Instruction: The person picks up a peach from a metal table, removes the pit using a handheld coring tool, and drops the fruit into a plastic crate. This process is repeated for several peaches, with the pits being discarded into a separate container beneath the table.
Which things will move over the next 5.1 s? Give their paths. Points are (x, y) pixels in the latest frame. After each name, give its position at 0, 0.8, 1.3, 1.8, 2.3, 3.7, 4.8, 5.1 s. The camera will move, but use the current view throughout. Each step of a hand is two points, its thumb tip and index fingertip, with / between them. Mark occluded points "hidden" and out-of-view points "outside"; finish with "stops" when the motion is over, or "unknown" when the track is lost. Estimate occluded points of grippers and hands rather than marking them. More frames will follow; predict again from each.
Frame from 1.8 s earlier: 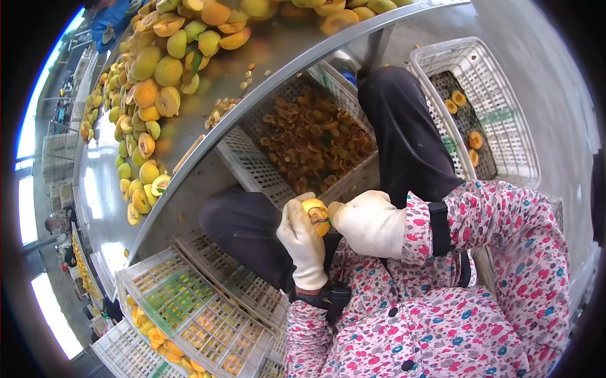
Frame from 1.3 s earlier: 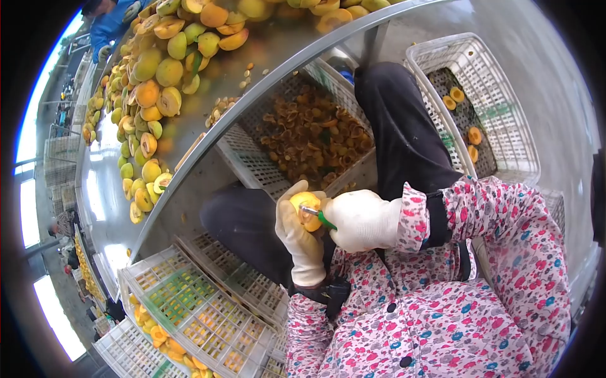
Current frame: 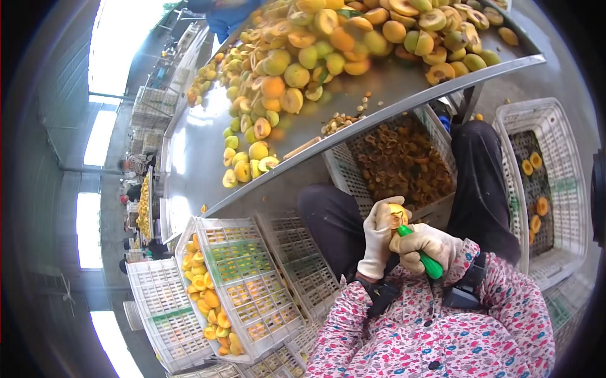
green-handled coring tool: (417, 248) (412, 218) (413, 198) (407, 204) (401, 208) (393, 211) (404, 239) (421, 237)
orange-yellow peach half: (398, 216) (491, 141) hidden hidden hidden hidden hidden hidden
pale yellow-green peach half: (269, 163) (269, 163) (278, 163) (290, 163) (384, 198) (385, 207) (397, 218) (401, 214)
left hand: (384, 204)/(399, 201) (389, 152)/(379, 125) (269, 152)/(259, 144) (291, 158)/(281, 156) (371, 180)/(391, 177) (366, 190)/(392, 189) (389, 205)/(402, 197) (395, 200)/(411, 197)
right hand: (399, 247)/(399, 253) (394, 214)/(397, 219) (397, 197)/(399, 198) (390, 205)/(393, 206) (396, 217)/(402, 210) (408, 229)/(413, 215) (395, 248)/(406, 255) (405, 243)/(414, 252)

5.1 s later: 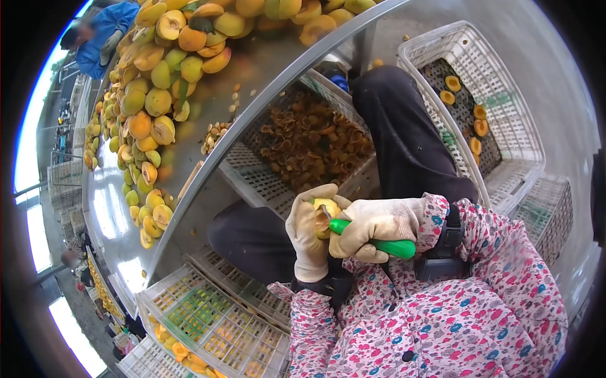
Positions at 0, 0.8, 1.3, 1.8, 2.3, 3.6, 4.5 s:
green-handled coring tool: (360, 236) (355, 193) (356, 199) (346, 198) (327, 189) (322, 216) (324, 228)
pale yellow-green peach half: (324, 215) (278, 198) (491, 92) hidden hidden hidden hidden
yellow peach half: (162, 216) (162, 216) (162, 216) (163, 209) (289, 201) (301, 200) (288, 205)
left hand: (309, 204)/(329, 188) (256, 206)/(255, 178) (179, 169)/(169, 161) (169, 202)/(156, 201) (260, 195)/(280, 182) (294, 194)/(291, 180) (265, 209)/(275, 180)
right hand: (344, 252)/(359, 257) (337, 202)/(336, 197) (333, 205)/(336, 207) (329, 206)/(337, 211) (321, 205)/(324, 192) (336, 234)/(334, 229) (311, 235)/(310, 239)

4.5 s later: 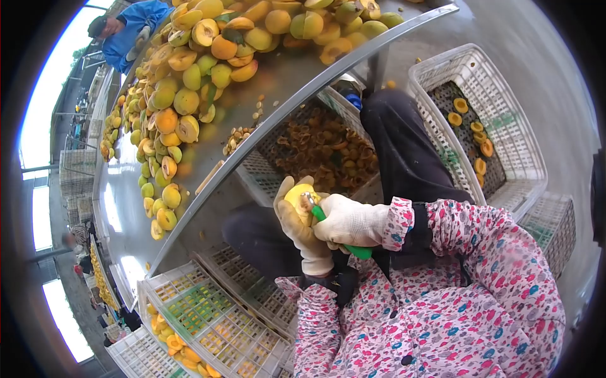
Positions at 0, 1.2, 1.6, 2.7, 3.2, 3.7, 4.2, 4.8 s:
green-handled coring tool: (331, 227) (340, 210) (320, 205) (321, 205) (326, 208) (328, 216) (331, 228) (316, 242)
yellow peach half: (301, 202) (328, 199) (299, 195) (309, 206) (315, 208) (326, 203) (306, 202) (281, 209)
left hand: (280, 205)/(291, 182) (312, 185)/(324, 179) (301, 189)/(288, 171) (284, 195)/(307, 189) (299, 196)/(316, 195) (316, 197)/(327, 189) (301, 195)/(302, 180) (272, 202)/(275, 185)
right hand: (320, 232)/(318, 237) (350, 229)/(351, 223) (318, 218)/(319, 215) (338, 211)/(333, 201) (340, 230)/(336, 214) (352, 227)/(351, 219) (321, 241)/(328, 244) (291, 251)/(293, 248)

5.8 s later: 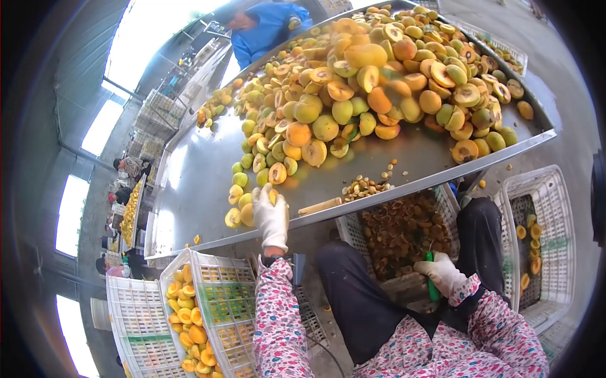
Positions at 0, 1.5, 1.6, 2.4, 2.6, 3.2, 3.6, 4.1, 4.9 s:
green-handled coring tool: (431, 272) (402, 279) (403, 281) (423, 306) (430, 316) (432, 301) (437, 282) (427, 294) (425, 286)
large yellow peach half: (270, 197) (395, 275) (395, 276) (412, 284) (410, 283) (406, 262) (375, 247) hidden hidden
pale yellow-green peach half: hidden hidden hidden hidden hidden hidden (236, 195) (236, 195) (275, 191)
left hand: (280, 194)/(269, 186) (388, 260)/(406, 262) (391, 263)/(406, 264) (411, 276)/(427, 270) (416, 279)/(426, 264) (405, 257)/(418, 244) (363, 242)/(385, 238) (298, 207)/(287, 199) (287, 196)/(279, 183)
right hand: (416, 265)/(416, 270) (420, 295)/(419, 279) (419, 297)/(419, 283) (425, 315)/(428, 316) (416, 324)/(421, 329) (411, 306)/(415, 311) (423, 271)/(423, 272) (417, 279)/(412, 282) (414, 275)/(414, 279)

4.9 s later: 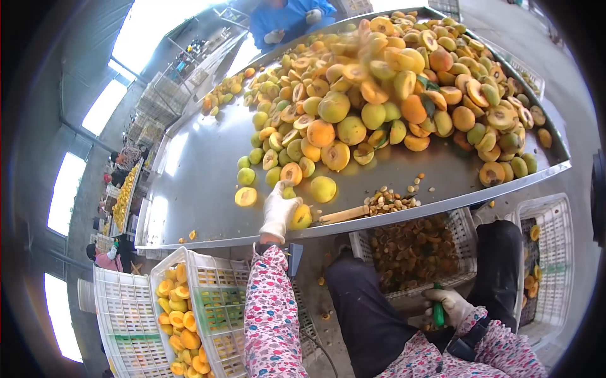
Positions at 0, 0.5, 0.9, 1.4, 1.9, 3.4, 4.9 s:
green-handled coring tool: (437, 304) (464, 289) (439, 279) (427, 291) (428, 296) (433, 314) (434, 301)
pale yellow-green peach half: (288, 193) (447, 278) (423, 292) (418, 295) (420, 294) (426, 303) (430, 286)
left hand: (302, 200)/(293, 185) (438, 294)/(458, 278) (408, 277)/(427, 263) (405, 274)/(424, 273) (416, 270)/(427, 275) (429, 293)/(437, 283) (428, 267)/(438, 262)
right hand: (428, 293)/(427, 297) (465, 265)/(447, 279) (429, 285)/(426, 274) (438, 291)/(443, 288) (429, 306)/(433, 300) (434, 331)/(433, 329) (432, 317)/(429, 318)

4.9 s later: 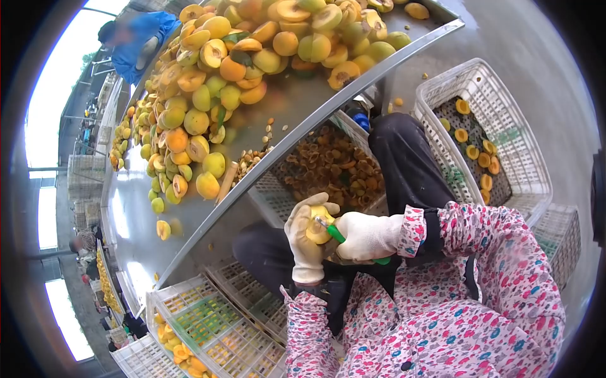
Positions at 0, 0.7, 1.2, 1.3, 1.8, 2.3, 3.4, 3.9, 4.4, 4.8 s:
green-handled coring tool: (338, 235) (341, 232) (339, 216) (342, 226) (327, 219) (325, 229) (353, 243) (358, 245) (351, 209) (351, 223)
pale yellow-green peach half: (319, 224) (312, 210) (379, 155) (475, 131) hidden hidden hidden hidden hidden hidden
golden yellow peach half: (207, 185) (207, 185) (207, 185) (207, 185) (210, 208) (312, 235) (322, 224) (330, 230) (292, 206) (470, 125)
left hand: (302, 207)/(320, 194) (305, 194)/(314, 182) (278, 190)/(273, 160) (253, 177)/(240, 161) (193, 215)/(206, 188) (280, 228)/(308, 210) (307, 210)/(324, 200) (324, 217)/(340, 211) (265, 203)/(284, 187) (247, 182)/(247, 168)
right hand: (342, 253)/(343, 254) (327, 250)/(339, 253) (326, 224)/(333, 227) (326, 229)/(334, 233) (316, 230)/(321, 224) (345, 227)/(342, 222) (345, 260)/(353, 262) (351, 263)/(355, 265) (334, 210)/(333, 214) (331, 226)/(338, 227)

